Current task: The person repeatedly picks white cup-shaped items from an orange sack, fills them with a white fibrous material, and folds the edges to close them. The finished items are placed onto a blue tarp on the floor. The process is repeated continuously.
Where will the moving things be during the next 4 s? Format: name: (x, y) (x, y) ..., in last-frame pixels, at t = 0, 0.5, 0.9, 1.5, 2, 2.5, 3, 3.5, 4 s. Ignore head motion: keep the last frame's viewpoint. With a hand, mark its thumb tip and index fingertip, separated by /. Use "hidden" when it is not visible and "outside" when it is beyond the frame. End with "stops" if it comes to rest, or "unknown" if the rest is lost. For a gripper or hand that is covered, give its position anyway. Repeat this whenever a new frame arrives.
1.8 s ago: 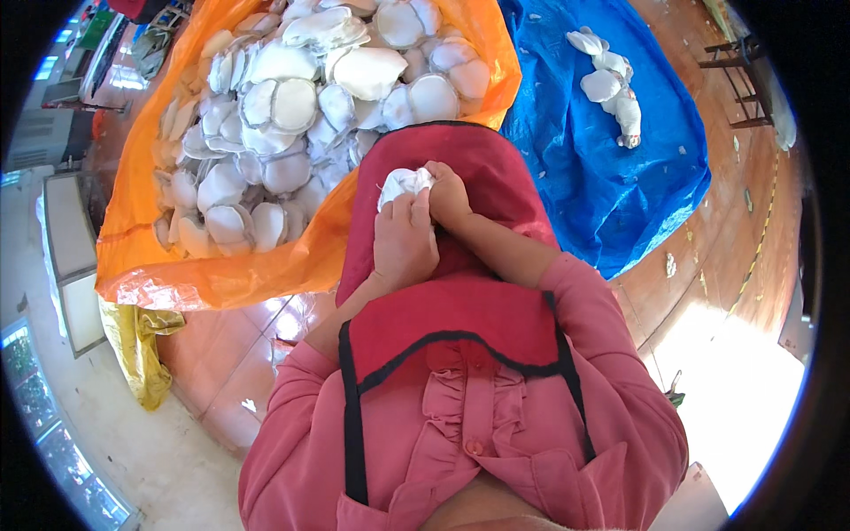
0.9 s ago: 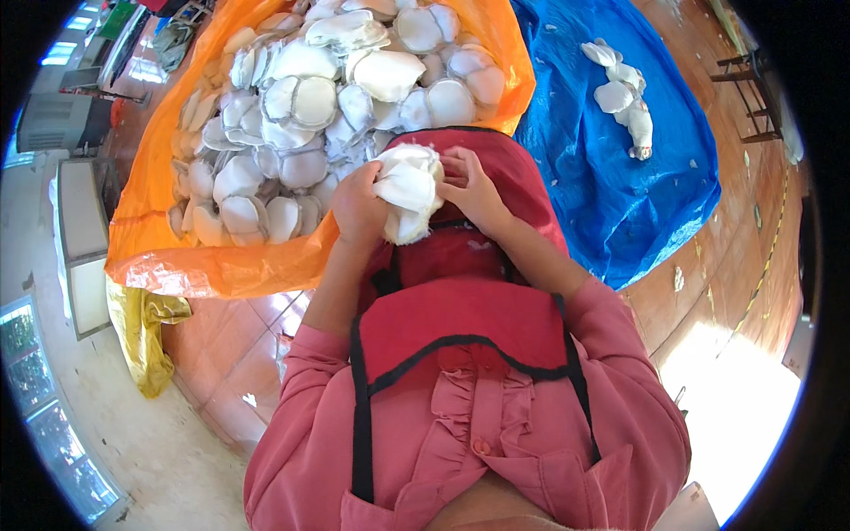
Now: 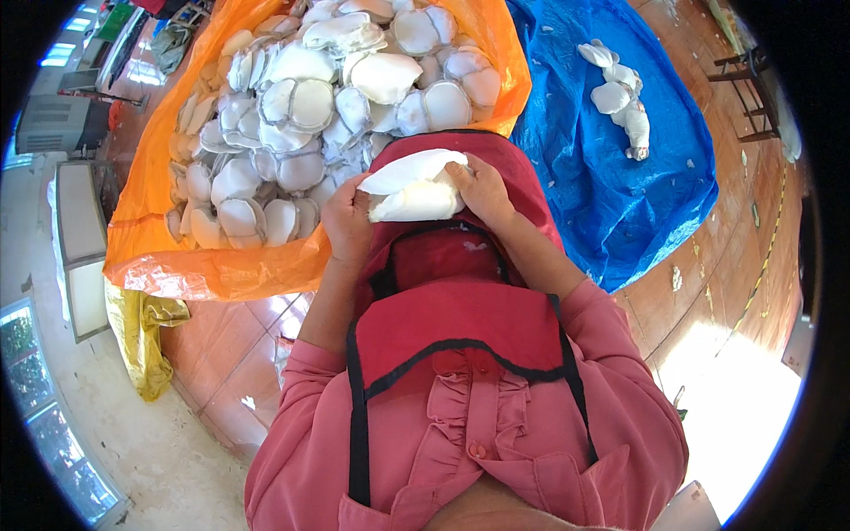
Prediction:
white plush doll cover: (416, 186) (428, 190) (416, 194) (423, 196) (424, 194) (425, 193) (420, 179) (412, 168) (423, 194)
left hand: (363, 186)/(368, 178) (393, 194)/(395, 189) (396, 177)/(407, 180) (416, 183)/(415, 190) (400, 178)/(409, 178) (416, 185)/(419, 180) (433, 200)/(424, 193) (423, 188)/(414, 187) (496, 219)/(494, 211)
right hand: (449, 164)/(454, 165) (464, 152)/(460, 143) (438, 190)/(429, 181) (442, 201)/(436, 189) (454, 215)/(450, 208) (447, 195)/(432, 182) (442, 190)/(441, 194) (454, 193)/(450, 184) (470, 243)/(448, 214)

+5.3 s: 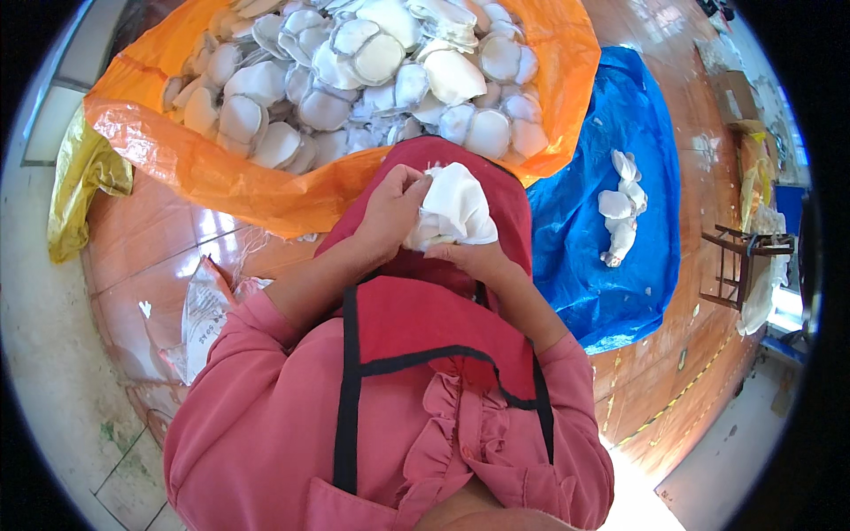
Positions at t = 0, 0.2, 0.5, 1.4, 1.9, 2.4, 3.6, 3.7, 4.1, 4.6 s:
white plush doll cover: (453, 208) (452, 206) (448, 204) (450, 207) (440, 215) (442, 197) (437, 209) (440, 205) (435, 209) (432, 209)
left hand: (427, 179)/(427, 184) (421, 169)/(420, 169) (415, 161)/(417, 160) (411, 179)/(412, 174) (410, 187)/(410, 185) (412, 184)/(406, 165) (408, 231)/(424, 215) (423, 230)/(429, 211) (424, 205)/(420, 201) (418, 207)/(423, 190)
right hand: (427, 251)/(439, 196) (435, 237)/(452, 191) (440, 229)/(447, 196) (441, 235)/(448, 193) (434, 236)/(433, 203) (422, 218)/(440, 188) (459, 229)/(473, 215) (459, 226)/(471, 211) (466, 216)/(468, 205) (446, 219)/(448, 221)

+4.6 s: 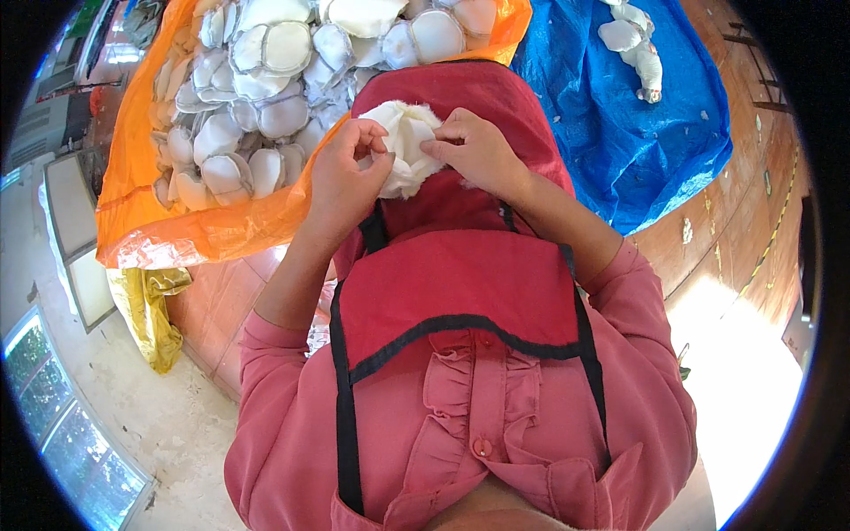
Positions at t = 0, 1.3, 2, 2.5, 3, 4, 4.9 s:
white plush doll cover: (404, 147) (404, 143) (370, 142) (392, 137) (437, 123) (433, 220) (430, 242)
left hand: (387, 156)/(381, 137) (401, 149)/(384, 125) (422, 137)/(423, 128) (461, 131)/(466, 124) (390, 146)/(383, 138) (429, 191)/(466, 147) (406, 225)/(416, 234)
right hand: (423, 149)/(432, 147) (420, 156)/(431, 152) (451, 196)/(425, 178) (424, 164)/(409, 142) (433, 160)/(414, 119) (468, 231)/(428, 213) (466, 253)/(425, 234)

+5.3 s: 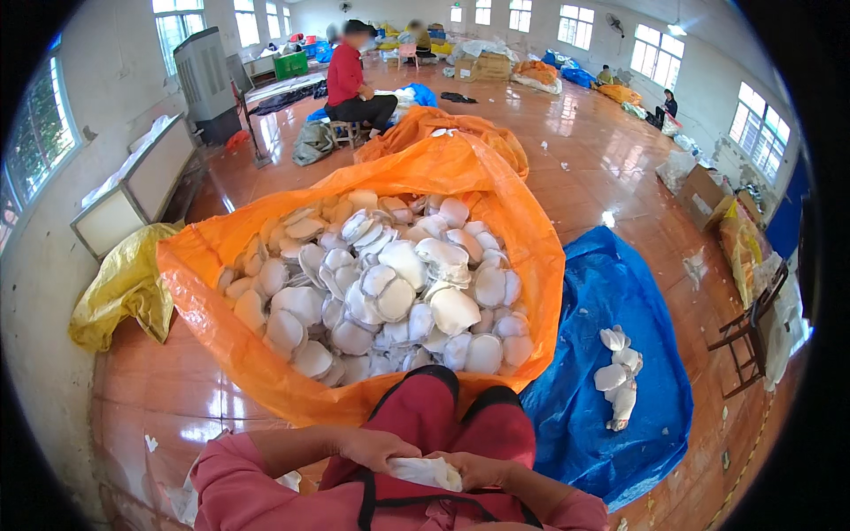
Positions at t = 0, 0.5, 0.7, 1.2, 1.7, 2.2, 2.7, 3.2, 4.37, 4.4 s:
white plush doll cover: (425, 473) (429, 464) (423, 432) (428, 408) (426, 413) (428, 404) (438, 407) (433, 387) (423, 390) (425, 390)
left hand: (400, 484)/(414, 470) (409, 474)/(416, 453) (418, 432)/(416, 419) (420, 402)/(425, 395) (408, 420)/(419, 410) (408, 397)/(424, 397) (410, 409)/(437, 388) (423, 395)/(439, 365) (417, 384)/(415, 370) (418, 382)/(416, 368)
right hand: (443, 495)/(419, 467) (435, 488)/(417, 458) (424, 451)/(418, 422) (429, 411)/(429, 389) (435, 425)/(431, 405) (436, 418)/(436, 396) (440, 417)/(437, 394) (431, 399)/(439, 384) stops

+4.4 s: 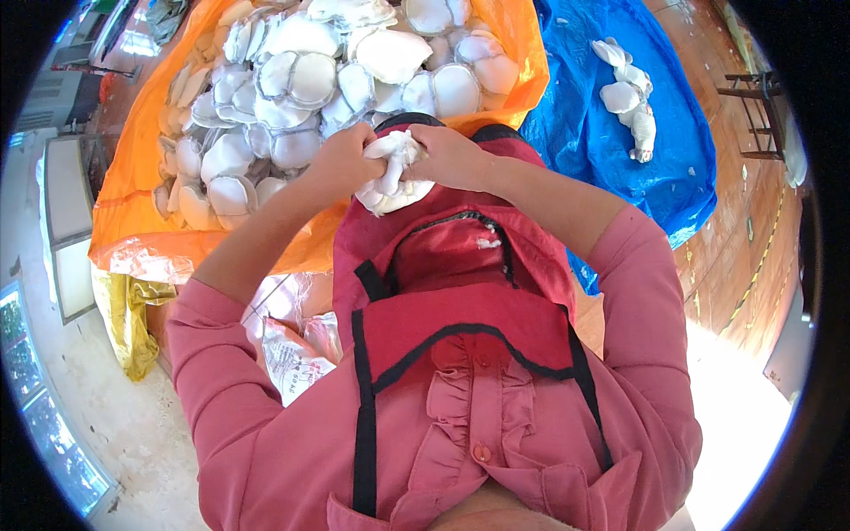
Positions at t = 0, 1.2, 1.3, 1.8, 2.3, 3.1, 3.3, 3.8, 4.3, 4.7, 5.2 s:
white plush doll cover: (394, 173) (411, 183) (408, 182) (420, 175) (422, 167) (413, 157) (433, 172) (431, 175) (430, 166) (429, 153) (428, 165)
left hand: (381, 167)/(371, 149) (398, 165)/(393, 165) (396, 165)/(392, 165) (404, 162)/(399, 153) (406, 171)/(401, 158) (397, 165)/(392, 161) (413, 204)/(410, 205) (408, 172)/(399, 148) (375, 170)/(363, 170) (400, 171)/(400, 144) (390, 172)/(378, 157)
right hand: (401, 179)/(408, 151) (422, 176)/(425, 154) (419, 176)/(424, 153) (414, 163)/(420, 147) (431, 184)/(436, 156) (433, 195)/(435, 178) (453, 157)/(446, 129) (446, 158)/(445, 137) (463, 154)/(469, 132) (469, 130)/(476, 121) (465, 150)/(471, 132)

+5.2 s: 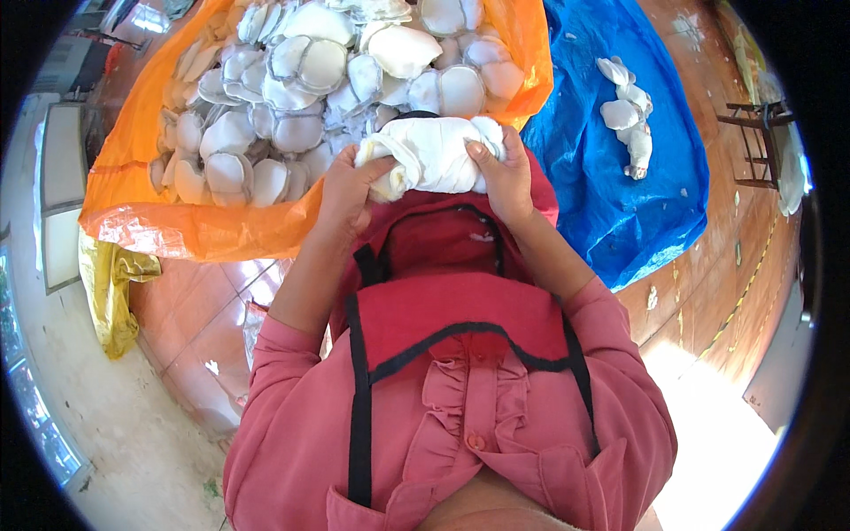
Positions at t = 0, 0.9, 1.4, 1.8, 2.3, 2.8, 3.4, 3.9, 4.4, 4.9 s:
white plush doll cover: (430, 155) (425, 163) (425, 149) (410, 160) (409, 164) (437, 165) (442, 172) (426, 119) (363, 9) hidden
left hand: (392, 158)/(381, 143) (343, 164)/(328, 166) (384, 154)/(363, 132) (338, 143)/(341, 130) (325, 151)/(319, 146) (432, 188)/(415, 135) (454, 203)/(440, 144) (434, 138)/(409, 106) (332, 14)/(343, 18) (367, 83)/(370, 84)
right hand: (467, 144)/(475, 127) (460, 135)/(458, 138) (473, 127)/(453, 147) (455, 149)/(447, 139) (455, 145)/(446, 135) (441, 144)/(431, 133) (457, 139)/(443, 128) (441, 151)/(434, 114) (498, 204)/(489, 204) (501, 206)/(495, 203)

